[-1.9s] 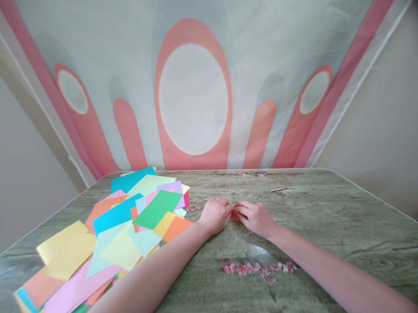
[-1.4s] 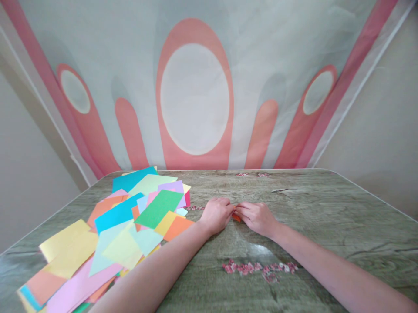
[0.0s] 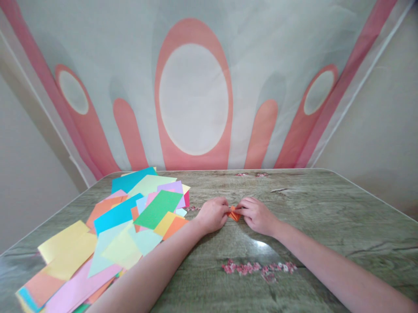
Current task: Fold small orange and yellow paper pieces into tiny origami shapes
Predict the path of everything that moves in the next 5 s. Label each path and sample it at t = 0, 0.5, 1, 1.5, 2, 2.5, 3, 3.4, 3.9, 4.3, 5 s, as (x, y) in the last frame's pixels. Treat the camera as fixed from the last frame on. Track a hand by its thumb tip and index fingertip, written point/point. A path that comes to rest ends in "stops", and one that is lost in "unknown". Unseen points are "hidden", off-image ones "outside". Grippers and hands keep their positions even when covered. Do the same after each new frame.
small folded orange paper: (234, 214) (233, 213) (233, 213) (235, 213) (236, 214) (236, 214) (236, 210) (234, 204) (233, 207) stops
left hand: (227, 215)/(232, 214) (222, 211)/(233, 212) (225, 213)/(230, 214) (226, 213)/(230, 214) (227, 214)/(232, 214) (226, 217)/(232, 215) (234, 214)/(236, 204) (232, 205)/(233, 206) (228, 210)/(231, 210) stops
right hand: (245, 214)/(234, 214) (241, 214)/(230, 213) (241, 218)/(232, 214) (255, 225)/(234, 220) (263, 229)/(238, 225) (244, 208)/(239, 203) (235, 216)/(238, 208) (239, 207)/(238, 208) (240, 208)/(237, 209) (242, 209)/(237, 208) (245, 209)/(236, 208)

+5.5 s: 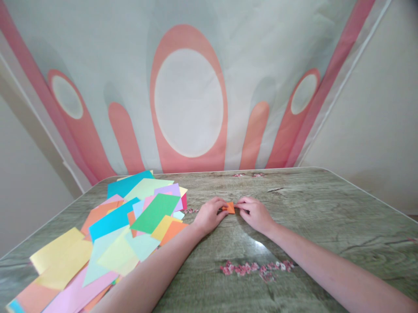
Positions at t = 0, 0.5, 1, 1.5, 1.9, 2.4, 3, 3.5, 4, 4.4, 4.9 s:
left hand: (227, 212)/(230, 209) (227, 211)/(229, 208) (227, 212)/(229, 208) (229, 213)/(231, 206) (229, 214)/(231, 206) (223, 212)/(231, 205) (222, 212)/(229, 205) (227, 210)/(228, 205) (225, 211)/(228, 205) (224, 212)/(228, 204) (224, 212)/(227, 199)
right hand: (242, 209)/(233, 209) (242, 209)/(233, 209) (241, 210)/(233, 210) (239, 212)/(230, 214) (238, 212)/(228, 212) (239, 216)/(227, 212) (237, 209)/(231, 205) (232, 207)/(228, 206) (230, 208)/(226, 207) (227, 208)/(225, 208) (226, 209)/(225, 207)

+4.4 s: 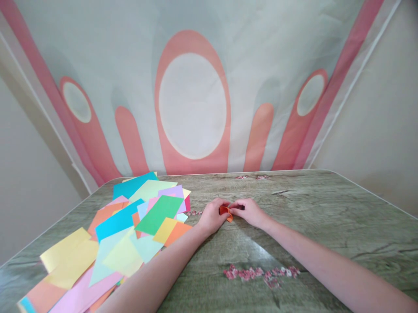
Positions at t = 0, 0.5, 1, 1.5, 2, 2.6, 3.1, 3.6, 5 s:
left hand: (228, 214)/(232, 206) (228, 215)/(231, 201) (229, 210)/(231, 210) (230, 210)/(232, 210) (230, 209)/(233, 210) (230, 215)/(233, 210) (230, 215)/(234, 210) (229, 216)/(232, 211) (234, 218)/(231, 219)
right hand: (231, 211)/(229, 210) (230, 211)/(229, 209) (230, 210)/(230, 210) (231, 210)/(231, 211) (231, 210)/(232, 211) (232, 210)/(232, 211) (232, 210)/(232, 211) (233, 210)/(233, 212) (240, 211)/(231, 210)

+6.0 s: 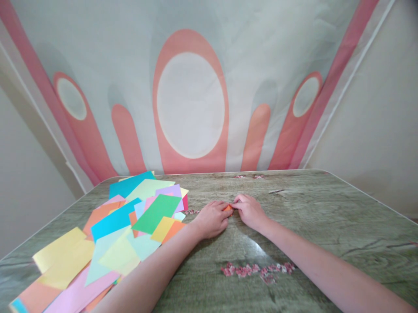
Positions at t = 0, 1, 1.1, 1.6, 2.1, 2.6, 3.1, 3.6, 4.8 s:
left hand: (228, 219)/(234, 214) (229, 226)/(236, 219) (229, 227)/(236, 220) (219, 217)/(228, 213) (221, 214)/(226, 209) (224, 213)/(229, 207) (223, 210)/(223, 206) (219, 210)/(220, 211) (225, 210)/(230, 208)
right hand: (238, 206)/(230, 207) (244, 215)/(231, 215) (246, 215)/(231, 214) (236, 212)/(232, 211) (233, 212)/(229, 209) stops

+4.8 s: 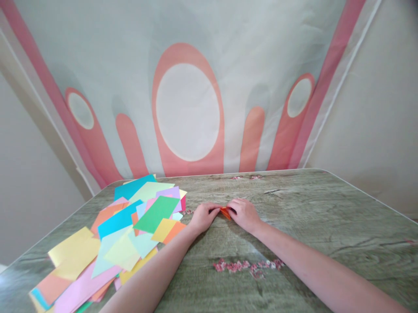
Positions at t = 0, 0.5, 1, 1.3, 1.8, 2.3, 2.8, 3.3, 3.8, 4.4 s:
left hand: (219, 210)/(224, 209) (223, 211)/(225, 212) (225, 210)/(225, 211) (227, 212)/(225, 211) (228, 213)/(225, 212) (226, 215)/(225, 212) stops

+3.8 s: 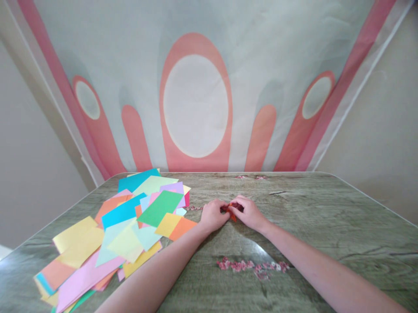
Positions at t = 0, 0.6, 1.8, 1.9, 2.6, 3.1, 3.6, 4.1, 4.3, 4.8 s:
right hand: (231, 208)/(230, 208) (231, 207)/(230, 208) (233, 211)/(230, 209) (234, 211)/(231, 209) (237, 212)/(236, 215) (237, 211)/(233, 212) stops

